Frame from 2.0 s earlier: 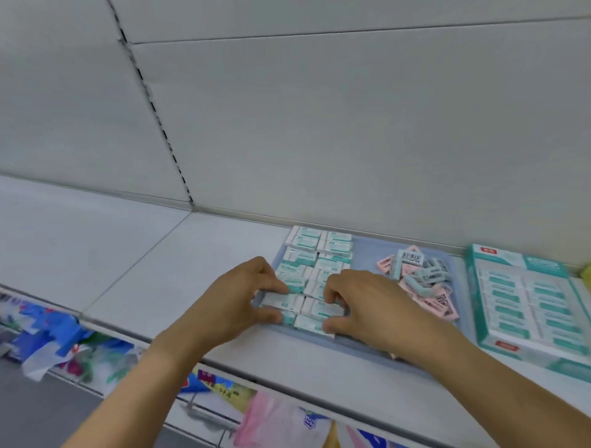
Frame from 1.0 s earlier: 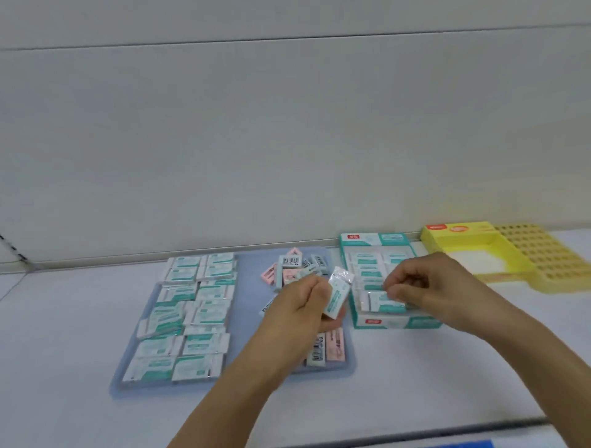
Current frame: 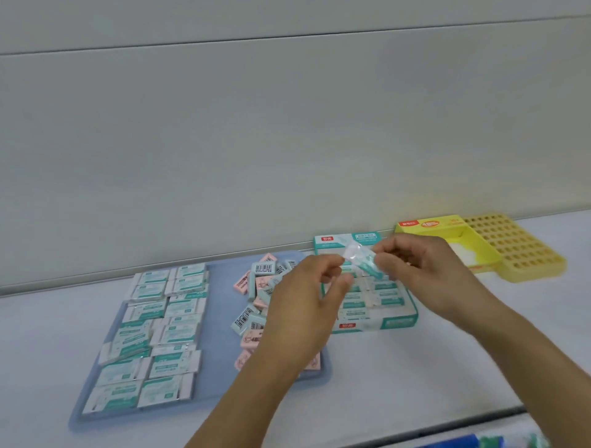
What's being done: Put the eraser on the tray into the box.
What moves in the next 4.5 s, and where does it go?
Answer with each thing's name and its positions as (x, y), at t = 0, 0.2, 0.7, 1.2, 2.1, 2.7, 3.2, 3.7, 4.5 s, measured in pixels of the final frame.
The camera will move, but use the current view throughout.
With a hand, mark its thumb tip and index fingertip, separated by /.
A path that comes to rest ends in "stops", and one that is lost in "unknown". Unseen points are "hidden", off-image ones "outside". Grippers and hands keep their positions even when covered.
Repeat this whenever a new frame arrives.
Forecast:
white and teal eraser: (364, 260) (392, 302) (389, 310) hidden hidden (391, 308) stops
white and teal eraser: (189, 270) (189, 270) (189, 270) (192, 271) (252, 255) (339, 257) stops
white and teal eraser: (152, 276) (152, 276) (152, 276) (152, 282) (200, 258) (279, 257) (313, 253) (375, 248) hidden
left hand: (350, 272)/(351, 262) (365, 330)/(355, 325) (354, 323)/(354, 329) (152, 294)/(153, 277) (233, 250)/(223, 265) (278, 254)/(291, 251) (306, 254)/(304, 238) (350, 276)/(344, 249) (327, 258)/(320, 235)
right hand: (375, 258)/(372, 262) (399, 290)/(393, 294) (379, 300)/(387, 303) (191, 279)/(190, 266) (258, 251)/(248, 248) (341, 259)/(342, 250) (326, 258)/(306, 216) (377, 248)/(372, 227) (334, 257)/(329, 242)

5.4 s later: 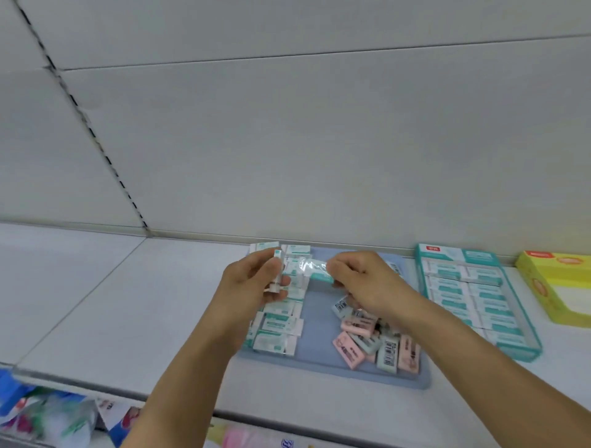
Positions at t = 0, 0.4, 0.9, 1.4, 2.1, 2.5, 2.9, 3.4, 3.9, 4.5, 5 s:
white and teal eraser: (316, 270) (448, 252) (448, 282) stops
white and teal eraser: (276, 271) (365, 258) (394, 254) (455, 251) (489, 288) stops
white and teal eraser: (282, 324) (282, 324) (282, 324) (282, 324) (282, 324) (282, 324) (279, 324) (285, 319) (368, 265) (439, 271) (459, 290)
white and teal eraser: (245, 317) (245, 317) (245, 317) (245, 317) (245, 317) (245, 317) (244, 322) (246, 318) (305, 268) (397, 250) (385, 260)
left hand: (277, 261)/(286, 253) (367, 246)/(369, 238) (390, 241)/(397, 238) (442, 237)/(442, 244) (460, 301)/(458, 282) (376, 291)/(382, 282) (251, 321)/(249, 305) (259, 320)/(244, 308) (298, 260)/(311, 260) (425, 248)/(427, 266) (382, 248)/(396, 252)
right hand: (329, 264)/(341, 284) (465, 251)/(460, 256) (452, 273)/(458, 278) (458, 251)/(450, 244) (494, 290)/(489, 292) (381, 290)/(372, 281) (281, 318)/(292, 308) (290, 313)/(295, 310) (369, 265)/(365, 271) (445, 276)/(441, 254) (458, 294)/(454, 275)

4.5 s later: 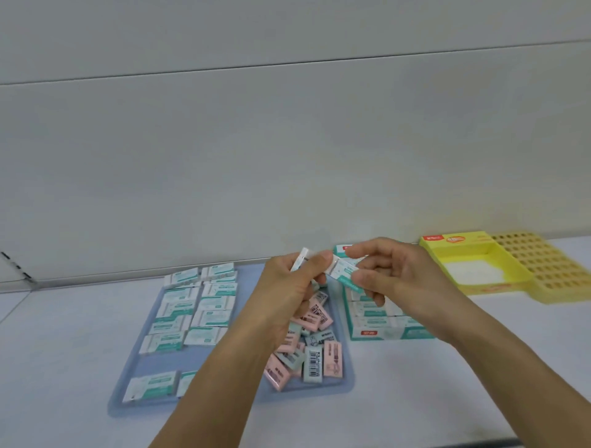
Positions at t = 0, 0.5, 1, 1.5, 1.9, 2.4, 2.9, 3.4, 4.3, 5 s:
white and teal eraser: (345, 272) (371, 284) (367, 293) (367, 293) (367, 293) (367, 293) (367, 293) (367, 293) (367, 293) hidden
white and teal eraser: (301, 260) (297, 271) (319, 257) (404, 287) stops
white and teal eraser: (187, 383) (187, 383) (187, 383) (187, 383) (187, 383) (187, 383) (192, 382) (264, 310) (371, 310) hidden
white and teal eraser: (151, 386) (151, 386) (151, 386) (151, 386) (151, 386) (152, 384) (153, 382) (224, 329) (311, 290) (419, 295)
left hand: (330, 253)/(332, 271) (296, 258)/(308, 260) (320, 257)/(316, 253) (388, 317)/(377, 283) (384, 326)/(372, 286) (198, 364)/(205, 352) (161, 381)/(167, 370) (261, 310)/(262, 316) (305, 281)/(309, 270) (394, 326)/(385, 316)
right hand: (351, 277)/(344, 256) (370, 288)/(365, 271) (362, 271)/(357, 271) (414, 296)/(411, 291) (398, 290)/(406, 304) (224, 356)/(229, 354) (181, 382)/(190, 366) (282, 316)/(273, 303) (369, 311)/(369, 296) (438, 277)/(433, 277)

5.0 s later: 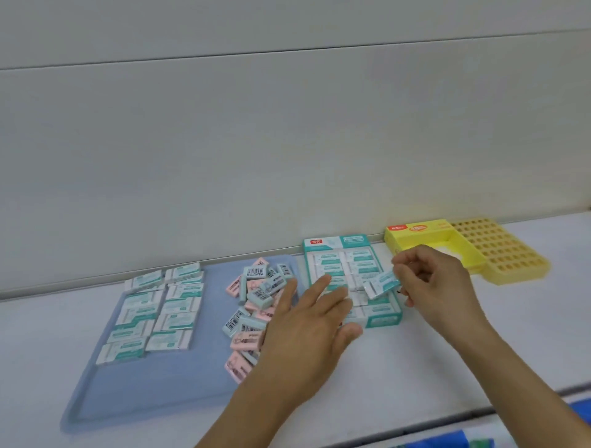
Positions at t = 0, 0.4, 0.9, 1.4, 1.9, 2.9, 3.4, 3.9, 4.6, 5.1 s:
white and teal eraser: (169, 341) (169, 341) (169, 341) (165, 339) (170, 325) (326, 252) (322, 256) stops
white and teal eraser: (121, 350) (121, 350) (121, 350) (121, 350) (125, 342) (261, 278) (272, 273) (322, 279) (339, 310) hidden
left hand: (355, 316)/(350, 307) (353, 335)/(343, 307) (341, 320)/(337, 294) (131, 372)/(129, 357) (121, 338)/(126, 323) (254, 278)/(275, 273) (266, 273)/(280, 269) (328, 291)/(323, 245) (321, 330)/(326, 322) (235, 312)/(238, 288)
right hand: (398, 266)/(394, 266) (378, 279)/(379, 278) (359, 290)/(363, 278) (146, 349)/(164, 324) (163, 340)/(184, 327) (328, 257)/(326, 245) (326, 255)/(322, 251) (333, 273)/(330, 270) (343, 301)/(343, 307) (259, 293)/(264, 292)

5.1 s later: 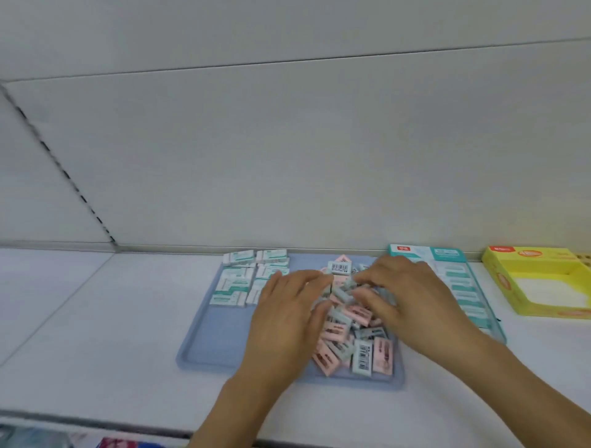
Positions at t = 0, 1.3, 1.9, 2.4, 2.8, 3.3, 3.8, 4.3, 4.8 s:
white and teal eraser: hidden (459, 294) (474, 326) (476, 328) (477, 330) (477, 330) hidden hidden hidden
white and teal eraser: (228, 298) (382, 297) (406, 310) (421, 279) (465, 249) (449, 266) stops
white and teal eraser: (270, 285) (270, 285) (270, 285) (270, 285) (270, 285) (270, 285) (268, 289) (265, 292) (408, 259)
white and teal eraser: (233, 285) (233, 285) (233, 285) (233, 285) (233, 285) (233, 285) (233, 285) (234, 306) (238, 292)
left hand: (326, 301)/(329, 279) (379, 279)/(395, 290) (405, 294)/(420, 298) (422, 269)/(419, 264) (421, 247)/(417, 233) (434, 293)/(422, 254) (337, 257)/(328, 232) (252, 309)/(249, 289) (243, 298)/(244, 290)
right hand: (354, 288)/(354, 288) (465, 292)/(457, 292) (472, 321)/(468, 323) (424, 288)/(432, 269) (470, 251)/(470, 253) (448, 260)/(445, 261) (361, 258)/(356, 241) (262, 296)/(270, 275) (410, 271)/(414, 256)

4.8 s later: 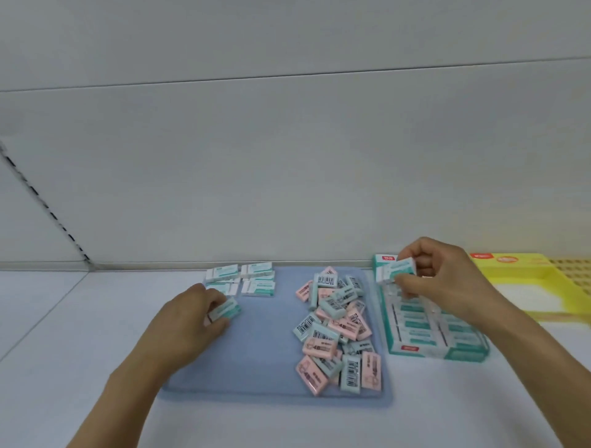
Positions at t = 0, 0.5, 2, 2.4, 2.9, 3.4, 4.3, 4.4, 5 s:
white and teal eraser: (395, 271) (401, 289) hidden (404, 288) (404, 288) (404, 288) (404, 288) (404, 288) hidden
white and teal eraser: (223, 310) (334, 273) hidden (442, 290) (442, 290) (442, 290) (442, 290) (442, 290) hidden
white and teal eraser: (259, 287) (259, 287) (259, 287) (254, 291) (375, 272) (412, 303) (421, 304) (421, 304) hidden
white and teal eraser: (223, 289) (223, 289) hidden (226, 292) (263, 290) (356, 288) (451, 307) (450, 308) hidden
left hand: (229, 316)/(230, 308) (336, 285)/(340, 268) (263, 280)/(252, 259) (230, 308)/(228, 287) (268, 295)/(263, 293) (356, 302)/(363, 280) (430, 334)/(417, 292) (430, 336)/(417, 291) (277, 269)/(268, 244)
right hand: (397, 283)/(400, 268) (406, 290)/(404, 271) (314, 272)/(310, 260) (260, 294)/(274, 289) (378, 285)/(384, 277) (408, 301)/(405, 286) (443, 304)/(435, 284) (445, 307)/(437, 296) (331, 273)/(322, 263)

